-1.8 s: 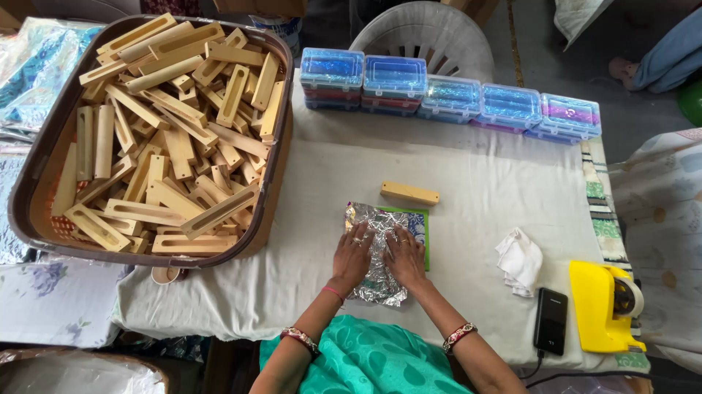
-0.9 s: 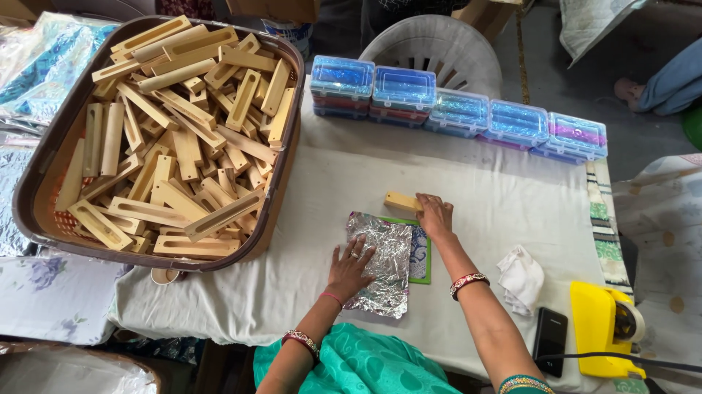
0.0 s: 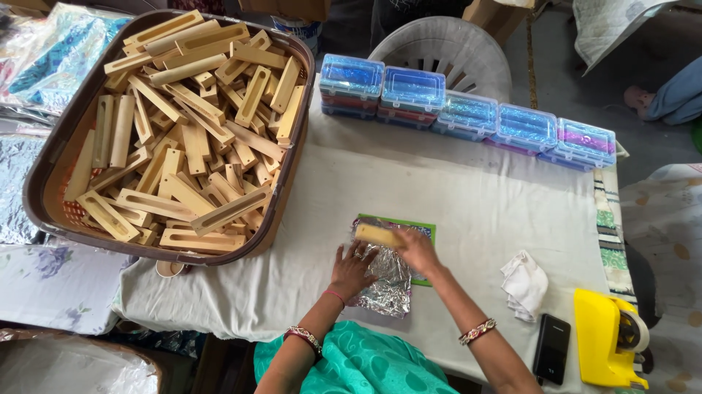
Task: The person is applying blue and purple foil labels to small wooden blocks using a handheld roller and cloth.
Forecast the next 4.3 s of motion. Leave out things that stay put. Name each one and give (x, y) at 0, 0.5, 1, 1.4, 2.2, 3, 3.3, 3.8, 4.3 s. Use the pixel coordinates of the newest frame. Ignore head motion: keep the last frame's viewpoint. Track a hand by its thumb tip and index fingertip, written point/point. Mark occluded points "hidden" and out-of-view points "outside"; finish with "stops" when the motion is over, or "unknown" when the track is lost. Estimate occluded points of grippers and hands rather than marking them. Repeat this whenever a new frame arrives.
left hand: (376, 279)/(376, 248) (374, 281)/(376, 250) (349, 231)/(343, 216) (353, 226)/(349, 209) (361, 220)/(355, 213) (359, 220)/(355, 215) (356, 221)/(355, 219) (356, 228)/(357, 223) (371, 245)/(372, 234)
right hand: (394, 248)/(392, 230) (393, 244)/(392, 225) (396, 243)/(391, 224) (392, 246)/(389, 226) (407, 249)/(413, 225) (398, 253)/(401, 236) (397, 254)/(403, 235) (400, 245)/(405, 230) (403, 245)/(407, 240)

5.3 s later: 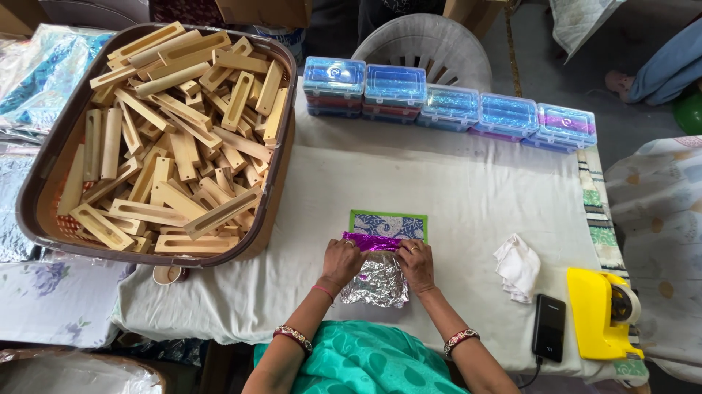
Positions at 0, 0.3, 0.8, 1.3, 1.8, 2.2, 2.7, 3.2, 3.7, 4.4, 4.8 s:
left hand: (366, 254)/(355, 259) (372, 244)/(368, 228) (368, 249)/(365, 234) (369, 251)/(363, 237) (368, 249)/(364, 235) (368, 249)/(362, 229) (361, 254)/(359, 235) (351, 245)/(354, 220) (357, 240)/(364, 232) (328, 242)/(333, 221) (359, 250)/(365, 235)
right hand: (396, 256)/(398, 253) (396, 254)/(400, 253) (395, 255)/(399, 253) (394, 256)/(400, 253) (393, 251)/(398, 238) (394, 252)/(397, 235) (394, 260)/(398, 241) (393, 256)/(399, 238) (391, 247)/(399, 234) (391, 255)/(393, 241) (392, 258)/(394, 242)

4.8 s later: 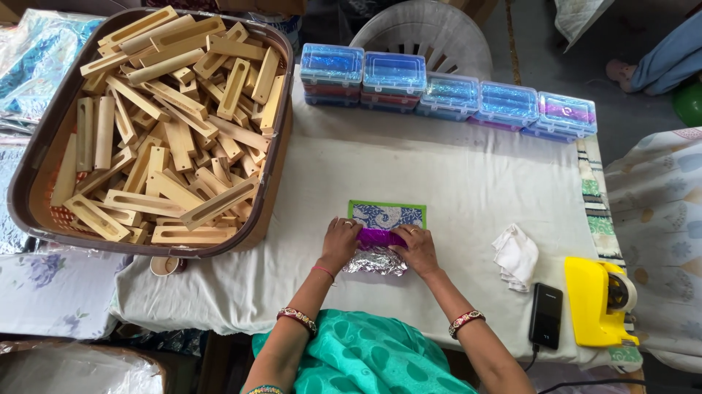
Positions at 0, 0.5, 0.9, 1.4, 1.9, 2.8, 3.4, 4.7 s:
silver and purple foil sheet: (376, 248) (377, 250) (376, 251) (377, 243) (380, 244) (381, 212) (390, 155) (392, 179)
left hand: (357, 241)/(362, 225) (354, 240)/(360, 228) (352, 245)/(359, 234) (356, 238)/(360, 228) (354, 242)/(361, 234) (338, 263)/(330, 243) (338, 259)/(330, 240) (323, 230)/(318, 219)
right hand: (389, 248)/(392, 232) (388, 243)/(391, 231) (388, 253)/(389, 234) (390, 244)/(390, 226) (390, 245)/(392, 233) (392, 223)/(396, 206) (403, 177)/(407, 162) (400, 242)/(403, 226)

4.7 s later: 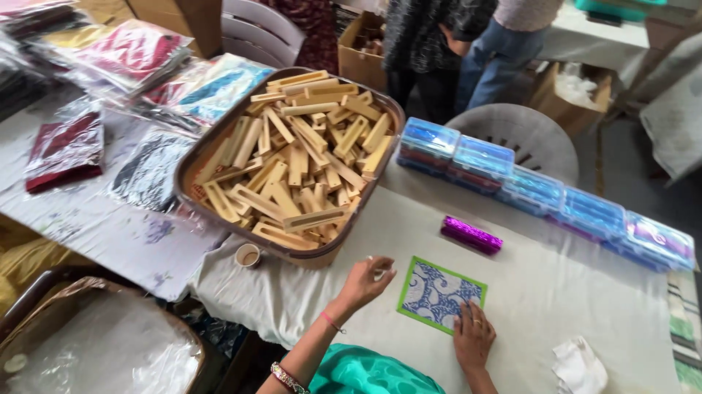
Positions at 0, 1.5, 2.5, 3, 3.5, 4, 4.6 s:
slotted wooden block: hidden hidden hidden (254, 200) (245, 193) (217, 185) (285, 226)
left hand: (394, 272)/(391, 262) (288, 201)/(296, 194) (254, 207)/(243, 203) (282, 214)/(246, 191) (262, 194)/(248, 190) (233, 191)/(227, 185) (275, 231)/(282, 227)
right hand: (456, 317)/(463, 302) (459, 332)/(465, 317) stops

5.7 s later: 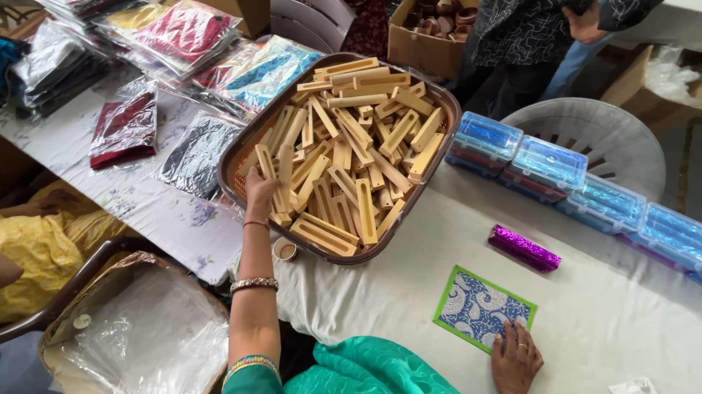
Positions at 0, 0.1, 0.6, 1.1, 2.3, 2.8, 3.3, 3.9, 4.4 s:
white cloth: (633, 387) (633, 387) (633, 387) (633, 387) (623, 388) (498, 312) (473, 306) (487, 304) (452, 324)
slotted wooden block: (267, 166) (275, 165) (387, 184) (474, 291) (464, 306) (454, 303) (448, 310) (455, 311) (460, 306)
rounded wooden block: (285, 172) (294, 172) (403, 173) (461, 286) (458, 263) stops
left hand: (278, 178)/(268, 167) (289, 176)/(277, 163) (395, 203)/(388, 184) (460, 287)/(475, 283) (464, 293)/(472, 301) (437, 297)/(447, 302) (438, 330)/(445, 303) (439, 308)/(449, 313) (435, 292)/(452, 303)
right hand: (498, 337)/(507, 322) (496, 337)/(506, 322) (502, 330)/(511, 317) (498, 327)/(508, 314) (601, 393)/(607, 374) (498, 324)/(491, 307) (468, 316)/(464, 300) (483, 313)/(475, 298) (450, 337)/(444, 320)

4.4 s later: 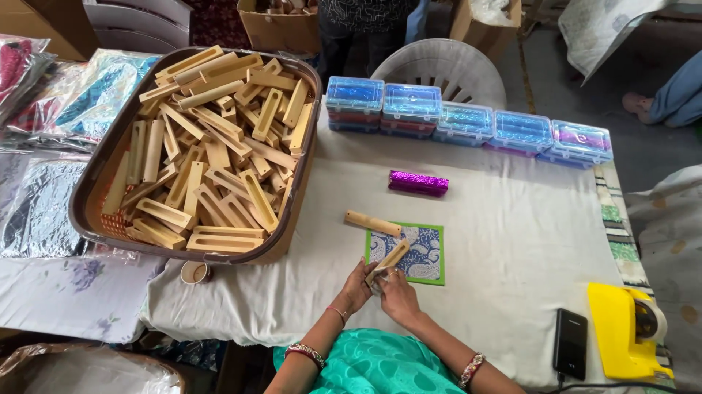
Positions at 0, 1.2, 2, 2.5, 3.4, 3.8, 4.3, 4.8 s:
white cloth: (380, 281) (385, 272) (407, 254) (426, 276) (392, 259) (414, 269) (415, 232) (399, 244)
slotted wooden block: (388, 262) (391, 258) (401, 246) (395, 256) (388, 258) (396, 257) (394, 259) (390, 262)
left hand: (362, 258)/(381, 262) (359, 257)/(384, 263) (386, 272)/(388, 260) (380, 269)/(388, 264) (370, 266)/(381, 279) (385, 275)/(386, 269) stops
right hand: (386, 293)/(376, 280) (390, 290)/(378, 278) (408, 265)/(398, 253) (429, 276)/(424, 263) (399, 276)/(387, 258) (420, 272)/(416, 257) (412, 247)/(407, 233) (397, 259)/(391, 249)

